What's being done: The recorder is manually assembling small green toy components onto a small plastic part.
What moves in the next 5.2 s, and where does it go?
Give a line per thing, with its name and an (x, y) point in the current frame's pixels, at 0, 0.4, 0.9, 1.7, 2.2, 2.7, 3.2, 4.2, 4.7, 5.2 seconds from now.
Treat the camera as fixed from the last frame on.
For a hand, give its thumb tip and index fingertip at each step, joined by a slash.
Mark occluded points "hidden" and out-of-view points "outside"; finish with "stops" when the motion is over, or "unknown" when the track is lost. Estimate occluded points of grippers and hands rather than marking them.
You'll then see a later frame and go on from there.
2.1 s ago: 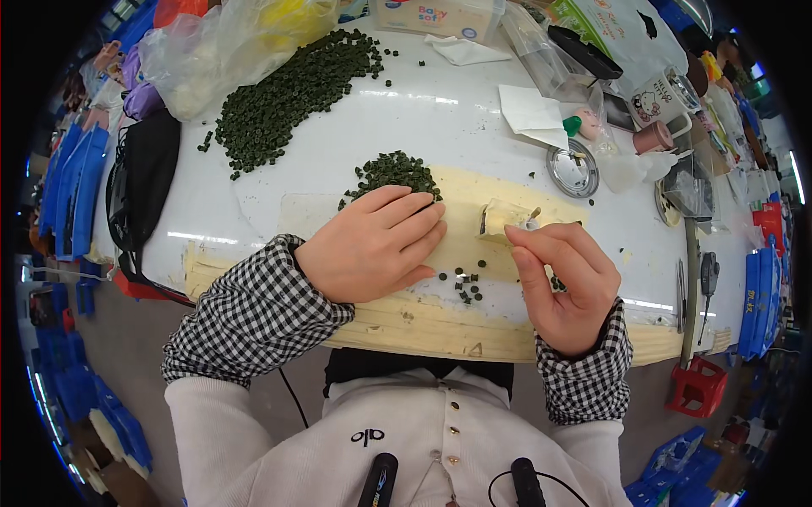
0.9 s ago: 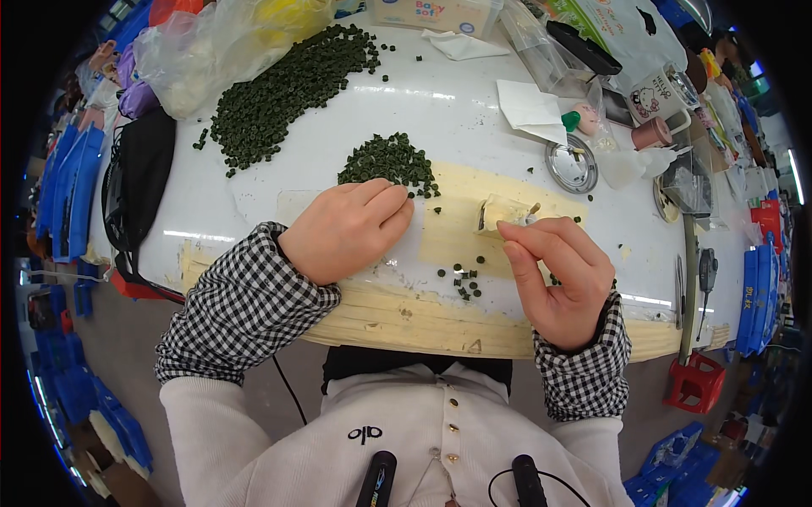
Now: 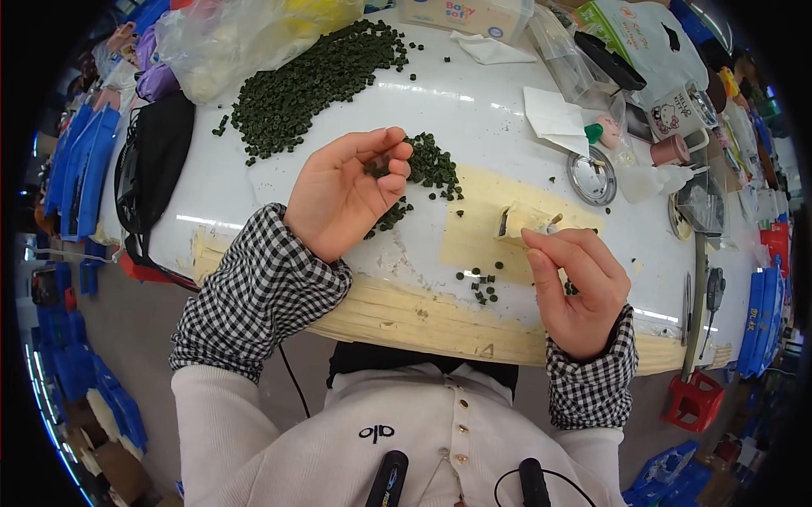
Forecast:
handful of small green parts: (377, 166) (379, 177) (385, 225) hidden hidden hidden hidden hidden hidden hidden
small green plastic wheel part: hidden hidden hidden (461, 230) (512, 201) (522, 229) (516, 209) (513, 209) stops
left hand: (377, 135)/(398, 134) (376, 144)/(404, 140) (389, 193)/(418, 187) (449, 215)/(479, 226) (492, 192)/(516, 196) (497, 225)/(514, 219) (487, 202)/(506, 203) (488, 224)/(500, 199) stops
right hand: (532, 253)/(535, 234) (583, 228)/(591, 215) (583, 283)/(586, 275) (594, 283)/(600, 280) (552, 244)/(556, 225) (532, 240)/(533, 222) (528, 244)/(524, 210) (523, 250)/(517, 209) (518, 253)/(511, 215) (570, 229)/(575, 195)

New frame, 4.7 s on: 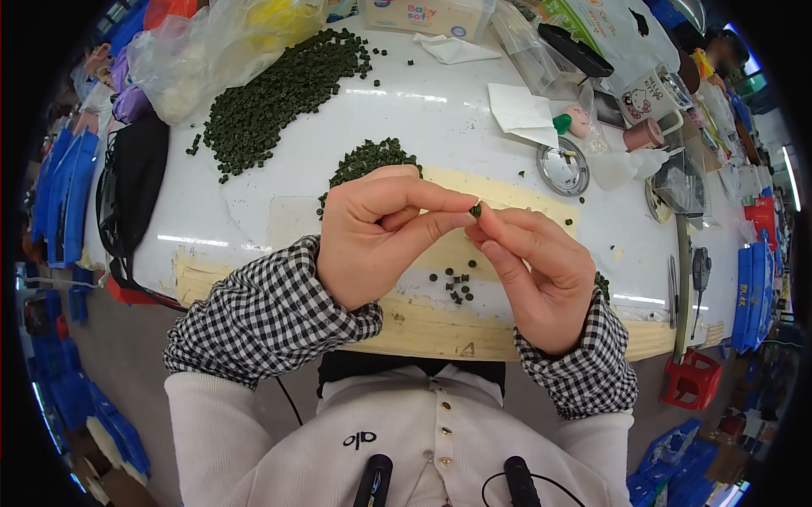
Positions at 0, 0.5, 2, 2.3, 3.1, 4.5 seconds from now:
needle glue applicator: (526, 213) (526, 213) (531, 243) (544, 212) (525, 211) (525, 211)
small green plastic wheel part: (476, 210) (473, 207) (490, 247) (488, 243) (478, 214) hidden
left hand: (453, 224)/(465, 202) (451, 224)/(461, 199) (470, 259)/(482, 238) (466, 255)/(477, 234) (455, 231)/(462, 206) (448, 251)/(452, 250)
right hand: (487, 250)/(475, 212) (538, 222)/(539, 187) (544, 235)/(540, 225) (560, 205)/(563, 205) (500, 249)/(496, 212) (567, 264)/(572, 259)

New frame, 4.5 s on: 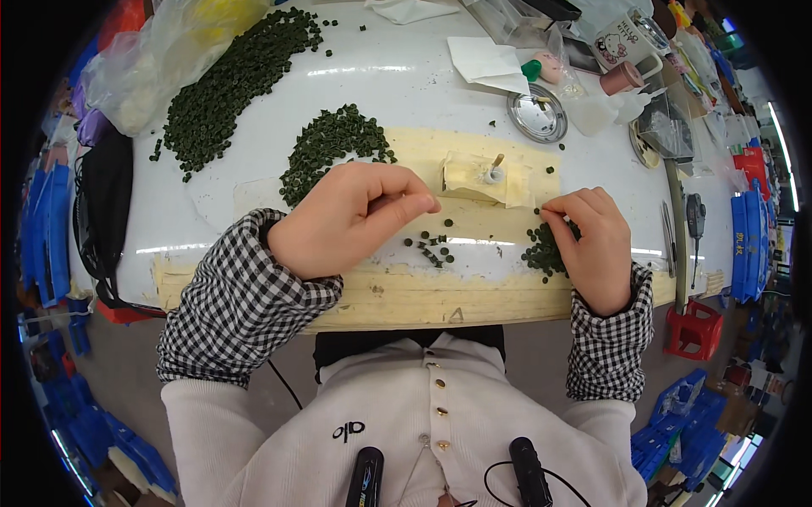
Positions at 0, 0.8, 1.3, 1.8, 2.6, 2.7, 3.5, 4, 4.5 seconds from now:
small green plastic wheel part: hidden hidden hidden (418, 163) (440, 187) (442, 189) (429, 173) (442, 190) (442, 183)
left hand: (419, 214)/(425, 212) (383, 128)/(426, 138) (391, 143)/(424, 133) (394, 159)/(424, 151) (426, 192)/(436, 183) (428, 193)/(434, 184) (407, 190)/(414, 173) (426, 187)/(428, 185) (420, 204)/(425, 180)
right hand: (553, 215)/(558, 210) (552, 214)/(554, 206) (573, 199)/(581, 192) (466, 203)/(458, 173) (462, 198)/(458, 179) (459, 202)/(454, 180) (461, 207)/(439, 176) (461, 206)/(457, 186) (460, 199)/(458, 176)

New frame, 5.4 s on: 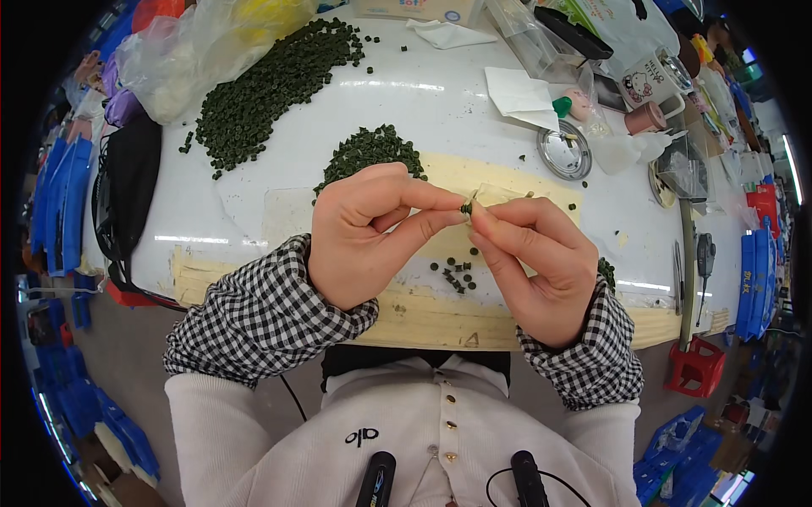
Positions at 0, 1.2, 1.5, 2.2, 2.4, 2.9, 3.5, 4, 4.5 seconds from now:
needle glue applicator: hidden hidden hidden hidden (527, 197) (566, 222) (516, 232) (541, 196) (526, 197)
small green plastic wheel part: (466, 209) (467, 208) (466, 209) (467, 205) (465, 204) (476, 225) (479, 235) (477, 230) (468, 209)
left hand: (442, 223)/(452, 201) (440, 221)/(454, 198) (438, 221)/(451, 199) (441, 222)/(453, 197) (442, 223)/(451, 198) (452, 236)/(461, 218) (455, 245)/(470, 228) (455, 242)/(463, 224) (446, 227)/(455, 202)

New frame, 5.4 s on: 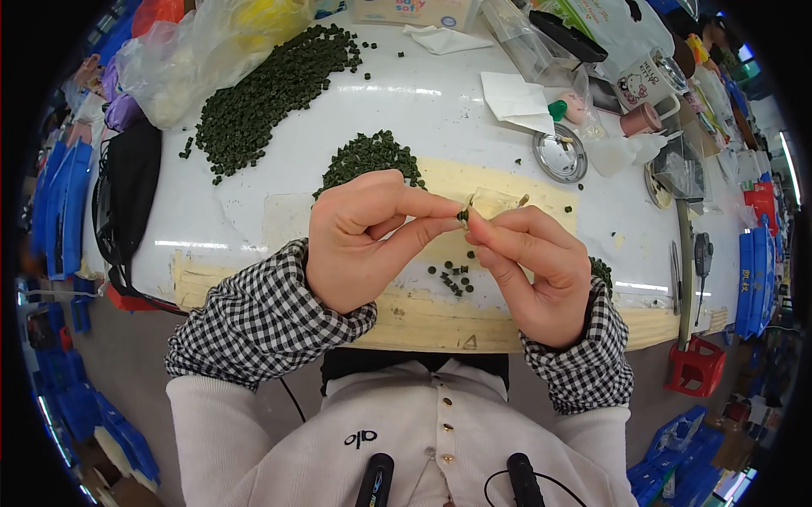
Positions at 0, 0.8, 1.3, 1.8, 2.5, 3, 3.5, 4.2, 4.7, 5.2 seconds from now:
small green plastic wheel part: (462, 215) (447, 251) hidden hidden hidden hidden hidden hidden hidden hidden
small green plastic wheel part: hidden hidden hidden hidden hidden hidden hidden (476, 199) (481, 194) (470, 177)
left hand: (438, 228)/(450, 209) (436, 256)/(438, 244) (443, 236)/(445, 236) (430, 188)/(454, 201) (460, 206)/(480, 210) (442, 169)/(469, 156) (450, 177)/(474, 157) (460, 204)/(469, 191) (453, 195)/(466, 198) (441, 172)/(459, 184)
right hand: (482, 255)/(467, 217) (592, 219)/(593, 212) (563, 250)/(562, 241) (559, 251)/(560, 245) (612, 230)/(622, 224) (520, 211)/(519, 189) (513, 214)/(510, 185) (497, 213)/(492, 195) (493, 211)/(489, 190) (487, 214)/(477, 177)

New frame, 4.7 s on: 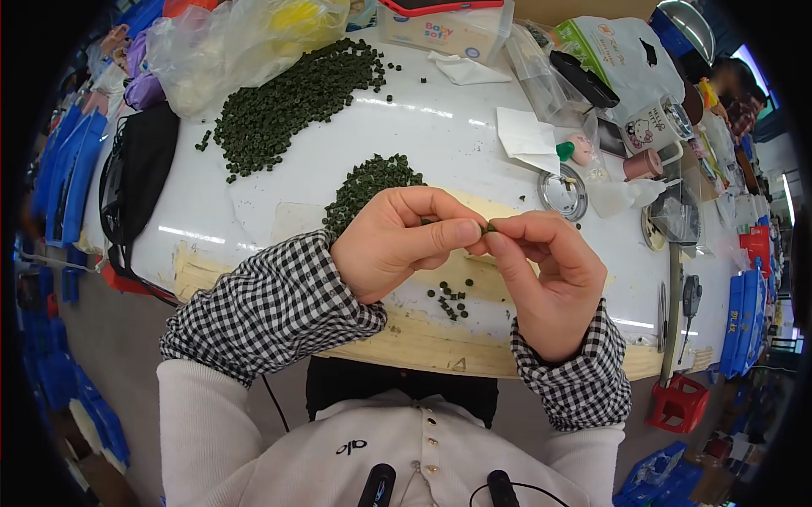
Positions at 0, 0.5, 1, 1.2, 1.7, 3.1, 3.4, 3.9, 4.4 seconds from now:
needle glue applicator: (523, 236) (523, 236) (523, 236) (523, 236) (523, 236) (523, 236) (522, 240) (530, 268) (518, 271)
small green plastic wheel part: (487, 228) (479, 211) (480, 215) (478, 207) (478, 209) (478, 216) (477, 224) (488, 269) (489, 273)
left hand: (462, 226)/(473, 230) (453, 204)/(468, 217) (461, 203)/(468, 217) (462, 204)/(469, 209) (456, 227)/(461, 205) (456, 229)/(465, 208) (455, 237)/(465, 215) (466, 275)/(477, 262) (466, 277)/(477, 264)
right hand: (496, 245)/(495, 225) (491, 247)/(486, 212) (489, 252)/(481, 216) (492, 244)/(483, 207) (494, 244)/(484, 208) (549, 227)/(553, 215) (530, 240)/(538, 235) (541, 258)/(541, 250) (522, 264)/(528, 255)

